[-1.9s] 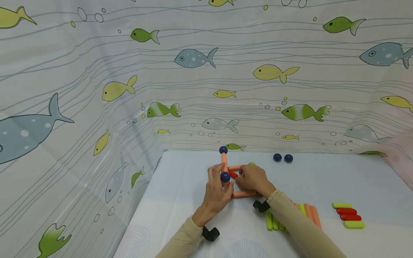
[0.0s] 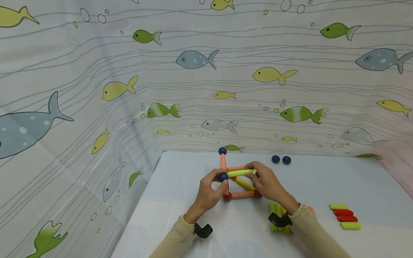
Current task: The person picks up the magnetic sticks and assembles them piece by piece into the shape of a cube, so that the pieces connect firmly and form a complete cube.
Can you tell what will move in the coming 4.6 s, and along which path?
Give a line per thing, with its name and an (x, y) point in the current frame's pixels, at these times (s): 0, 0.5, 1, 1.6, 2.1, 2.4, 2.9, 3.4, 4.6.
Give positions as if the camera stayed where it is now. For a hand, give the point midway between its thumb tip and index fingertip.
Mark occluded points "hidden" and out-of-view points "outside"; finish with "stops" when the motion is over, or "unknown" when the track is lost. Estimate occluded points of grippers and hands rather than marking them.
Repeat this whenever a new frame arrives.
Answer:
dark blue magnetic ball: (276, 159) (276, 159) (276, 159) (274, 160) (258, 172) stops
left hand: (224, 178) (228, 178) (230, 177) (229, 178) (229, 178) (230, 176) (232, 176) stops
right hand: (242, 173) (242, 175) (264, 156) (270, 162) (255, 174) (255, 175) (255, 175) (256, 174) (266, 210)

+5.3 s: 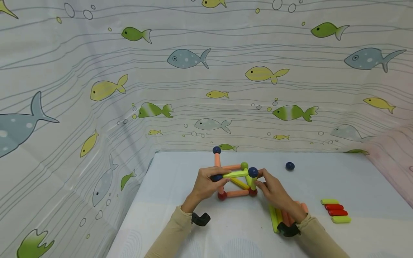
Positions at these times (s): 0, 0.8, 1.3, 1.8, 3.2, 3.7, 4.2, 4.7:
long lime magnetic stick: (274, 219) (274, 219) (274, 218) (264, 214) (233, 183) (233, 183) (236, 184) (236, 183)
left hand: (227, 178) (228, 176) (218, 176) (216, 178) (219, 178) stops
right hand: (251, 180) (250, 181) (266, 207) (259, 217) (225, 182) (234, 193) (302, 193) (325, 201)

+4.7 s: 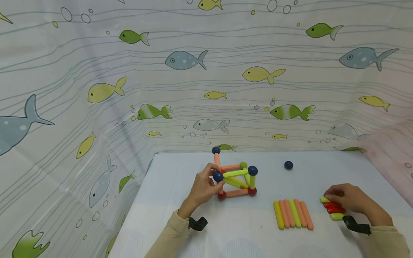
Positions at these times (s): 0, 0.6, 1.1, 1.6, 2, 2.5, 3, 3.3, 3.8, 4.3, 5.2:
long lime magnetic stick: (236, 173) (236, 173) (236, 173) (236, 173) (236, 173) (236, 173) (236, 173) (236, 173) (235, 173) (235, 173) (224, 164)
dark blue magnetic ball: (253, 171) (253, 171) (253, 171) (253, 171) (253, 171) (253, 171) (253, 171) (253, 171) (253, 171) (253, 171) (234, 175)
long lime magnetic stick: (252, 182) (252, 182) (252, 182) (252, 182) (252, 182) (252, 182) (252, 182) (253, 181) (253, 183) (253, 182) (234, 187)
long lime magnetic stick: (236, 183) (235, 183) (235, 183) (235, 183) (235, 183) (234, 183) (234, 183) (233, 182) (234, 183) (234, 182) (223, 172)
short lime magnetic stick: (327, 199) (316, 197) (255, 197) (244, 192) (244, 190) (245, 189) (245, 188) (246, 188) (245, 188) (245, 188) (230, 187)
left hand: (219, 178) (219, 178) (219, 179) (219, 178) (219, 178) (219, 178) (219, 179) (219, 178) (217, 187) (218, 195) (212, 173)
right hand: (323, 198) (313, 198) (253, 199) (241, 195) (239, 193) (237, 191) (237, 189) (250, 181) (245, 191) (246, 192) (232, 197)

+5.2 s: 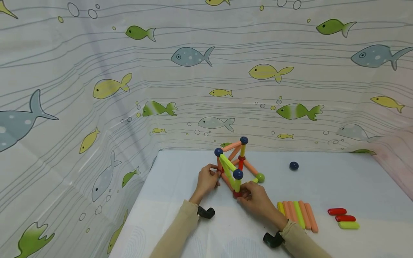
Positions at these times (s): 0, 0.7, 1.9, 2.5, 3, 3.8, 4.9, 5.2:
dark blue magnetic ball: (238, 174) (228, 171) stops
dark blue magnetic ball: (294, 166) (294, 166) (294, 166) (294, 166) (294, 166) (294, 166) (293, 166) (283, 167)
long lime magnetic stick: (237, 186) (228, 182) stops
long yellow magnetic stick: (281, 209) (281, 209) (277, 210) (264, 188) (250, 176) (245, 170) stops
left hand: (216, 171) (217, 164) (226, 172) (227, 172) (227, 172) (231, 173) stops
right hand: (235, 196) (227, 196) (275, 220) (264, 192) (250, 177) (245, 171) (290, 167) (279, 168)

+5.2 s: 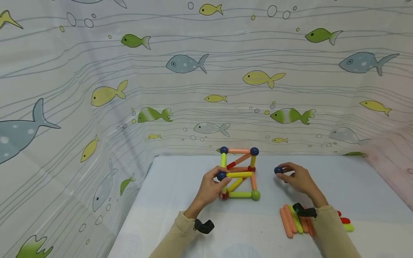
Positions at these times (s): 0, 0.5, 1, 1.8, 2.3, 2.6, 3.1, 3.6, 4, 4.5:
dark blue magnetic ball: (278, 171) (257, 173) stops
long peach magnetic stick: (286, 223) (286, 223) (286, 223) (286, 222) (271, 209) (257, 187) stops
right hand: (274, 172) (253, 176) (253, 177) (278, 208) (264, 203) (254, 184) (252, 185) (262, 192) (285, 215) (325, 205)

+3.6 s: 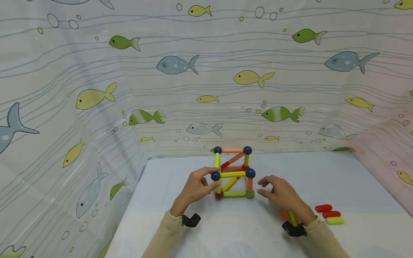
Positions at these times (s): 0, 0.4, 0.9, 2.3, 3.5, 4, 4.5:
short red magnetic stick: (323, 208) (323, 208) (323, 208) (228, 188) (226, 182) stops
long peach magnetic stick: (285, 216) (285, 216) (285, 216) (285, 216) (285, 216) (283, 211) (280, 206)
right hand: (256, 190) (279, 212) (317, 200) (226, 191) (224, 186) (265, 212) (272, 211)

